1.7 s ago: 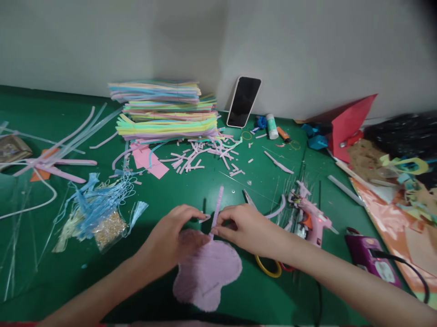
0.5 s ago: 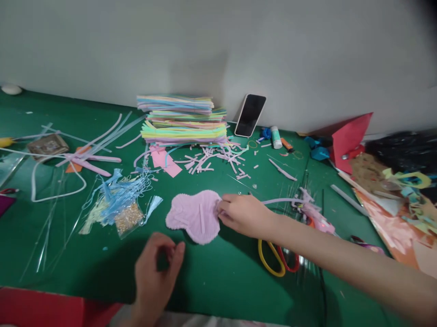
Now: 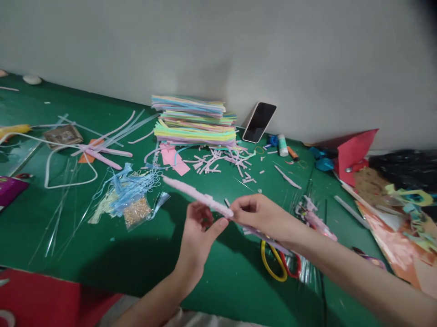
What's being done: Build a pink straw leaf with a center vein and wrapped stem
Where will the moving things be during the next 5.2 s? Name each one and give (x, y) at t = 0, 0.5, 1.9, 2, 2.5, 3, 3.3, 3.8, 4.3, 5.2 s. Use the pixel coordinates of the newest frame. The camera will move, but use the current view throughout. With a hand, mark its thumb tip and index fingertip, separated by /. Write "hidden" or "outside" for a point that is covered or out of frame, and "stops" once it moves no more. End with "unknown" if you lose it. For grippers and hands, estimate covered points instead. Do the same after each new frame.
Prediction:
pink pipe-cleaner leaf with stem: (203, 199) (234, 193) (234, 186) (231, 185) (221, 167) (230, 179) (227, 171) (225, 160) stops
pink pipe cleaner strip: (273, 242) (275, 280) (249, 209) (247, 209) (231, 207) (253, 199) (231, 204) (254, 193) (230, 205) (225, 210)
left hand: (220, 216)/(209, 206) (238, 226)/(250, 225) (241, 202)/(238, 198) (239, 197)/(236, 200) (235, 188)/(227, 187) (240, 198)/(235, 186) (239, 187)/(235, 182) (236, 189)/(230, 182) (240, 179)/(234, 174) (237, 179)/(232, 174)
right hand: (229, 219)/(233, 225) (248, 214)/(255, 229) (253, 212)/(247, 214) (250, 213)/(244, 212) (229, 209)/(223, 209) (261, 198)/(258, 203) (234, 210)/(227, 214) (264, 197)/(257, 202) (231, 216)/(224, 220) (226, 221)/(221, 231)

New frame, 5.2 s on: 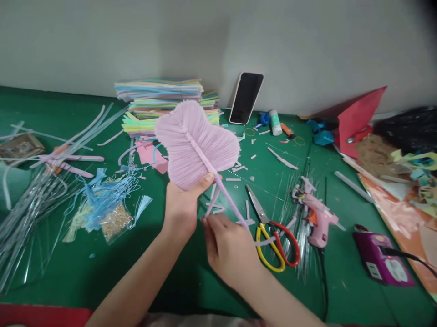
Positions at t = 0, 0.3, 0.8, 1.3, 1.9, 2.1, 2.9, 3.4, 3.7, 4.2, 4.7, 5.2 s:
pink pipe-cleaner leaf with stem: (199, 152) (193, 145) (195, 147) (196, 140) (188, 137) (189, 140) (188, 133) (197, 144) (184, 131) (200, 146) (209, 145) (216, 145)
pink pipe cleaner strip: (210, 209) (235, 195) (217, 198) (247, 181) (205, 206) (237, 185) (237, 187) (219, 201) (208, 200) (233, 191) (236, 198) (234, 199)
left hand: (215, 175)/(210, 168) (213, 177)/(204, 168) (213, 171)/(206, 161) (214, 176)/(206, 165) (208, 171)/(200, 165) (209, 173)/(200, 164) (209, 171)/(200, 162) (208, 163)/(202, 158) (209, 169)/(199, 161) (212, 167)/(209, 164) (224, 170)/(221, 170) (232, 180)/(223, 178)
right hand: (212, 222)/(208, 233) (243, 203)/(244, 219) (217, 209)/(211, 218) (265, 184)/(260, 196) (207, 225)/(204, 242) (252, 191)/(253, 206) (250, 193)/(251, 211) (218, 211)/(213, 223) (207, 219)/(205, 236) (233, 195)/(226, 198) (236, 197)/(234, 206) (244, 198)/(239, 203)

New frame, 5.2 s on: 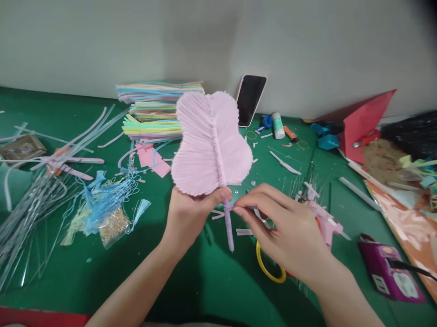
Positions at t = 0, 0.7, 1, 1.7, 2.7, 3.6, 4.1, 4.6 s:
pink pipe-cleaner leaf with stem: (216, 152) (182, 154) (197, 166) (203, 160) (200, 170) (167, 163) (179, 165) (161, 159)
pink pipe cleaner strip: (234, 208) (222, 205) (226, 208) (237, 251) (237, 195) (236, 205) (226, 192) (244, 199)
left hand: (231, 189)/(222, 185) (216, 177)/(209, 178) (218, 179)/(211, 176) (220, 181)/(217, 184) (223, 181)/(214, 180) (228, 192)/(230, 195) (220, 179)/(215, 178) (221, 187)/(226, 190)
right hand: (243, 208)/(238, 213) (228, 219)/(225, 217) (229, 216)/(224, 211) (230, 218)/(210, 215) (236, 195)/(227, 194) (243, 215)/(234, 221) (222, 200)/(216, 209) (261, 206)/(251, 211)

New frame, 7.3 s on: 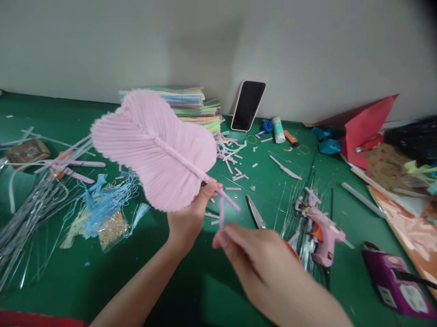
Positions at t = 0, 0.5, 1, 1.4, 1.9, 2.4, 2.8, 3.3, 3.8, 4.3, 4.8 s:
pink pipe-cleaner leaf with stem: (160, 151) (170, 156) (171, 154) (159, 141) (176, 153) (161, 138) (181, 154) (193, 161) (152, 131) (182, 150) (183, 139)
pink pipe cleaner strip: (222, 213) (225, 205) (246, 194) (229, 214) (236, 212) (243, 208) (224, 214) (237, 209) (237, 222) (221, 212) (240, 200)
left hand: (216, 181)/(214, 184) (210, 175)/(202, 173) (213, 178)/(208, 179) (215, 179)/(211, 179) (208, 173)/(200, 170) (218, 189)/(216, 192) (206, 178)/(202, 173) (229, 187)/(225, 180) (222, 187)/(218, 180) (214, 178)/(211, 171) (216, 181)/(213, 168)
right hand: (223, 236)/(220, 254) (230, 217)/(228, 231) (263, 196)/(268, 212) (234, 231)/(233, 249) (240, 215)/(237, 231) (260, 212)/(265, 230) (228, 216)/(225, 232) (237, 217)/(232, 227) (251, 243)/(246, 256) (225, 225)/(223, 238) (258, 202)/(260, 218)

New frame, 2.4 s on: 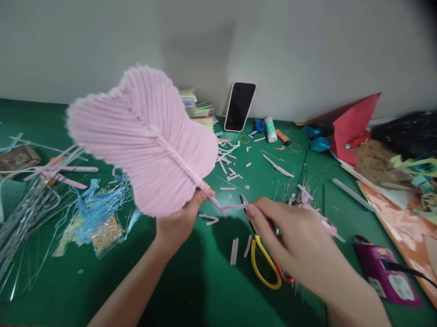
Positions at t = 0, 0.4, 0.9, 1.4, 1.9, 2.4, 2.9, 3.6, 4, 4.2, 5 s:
pink pipe-cleaner leaf with stem: (152, 141) (172, 157) (185, 163) (142, 135) (173, 152) (173, 141) (136, 124) (168, 149) (171, 133) (174, 144) (165, 138)
pink pipe cleaner strip: (235, 207) (218, 214) (231, 208) (229, 221) (215, 213) (233, 200) (214, 215) (214, 217) (230, 205) stops
left hand: (211, 189)/(208, 193) (198, 180)/(194, 174) (221, 187)/(217, 181) (214, 188)/(210, 181) (205, 179)/(203, 172) (207, 182)/(204, 169) (209, 183)/(204, 176) (205, 176)/(202, 172) (213, 182)/(209, 178) (208, 177)/(204, 170) (205, 176)/(200, 168)
right hand: (251, 211)/(257, 228) (222, 216)/(220, 232) (231, 216)/(227, 227) (243, 241)/(239, 255) (219, 225)/(217, 238) (250, 201)/(253, 217) (217, 237)/(222, 257) (214, 229)/(213, 245) (244, 205)/(255, 226) (239, 208)/(241, 222) (242, 208)/(239, 221)

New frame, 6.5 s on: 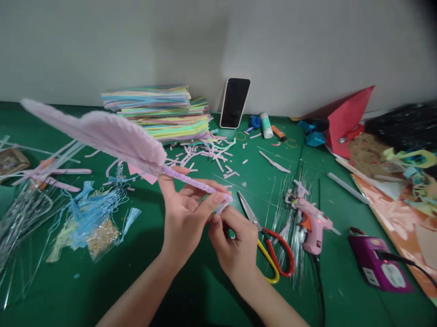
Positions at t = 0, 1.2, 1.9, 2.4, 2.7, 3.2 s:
pink pipe-cleaner leaf with stem: (116, 141) (161, 168) (99, 157) (141, 150) (129, 150) (145, 168)
pink pipe cleaner strip: (221, 207) (223, 204) (229, 211) (241, 208) (234, 202) (222, 196)
left hand: (221, 192)/(187, 175) (218, 188)/(203, 185) (220, 190)/(203, 187) (223, 194)/(207, 188) (217, 188)/(200, 182) (214, 182)/(198, 181)
right hand: (215, 214)/(215, 237) (216, 212)/(207, 224) (233, 224)/(234, 246) (251, 201)/(254, 220) (246, 202)/(242, 202) (223, 206)/(220, 210)

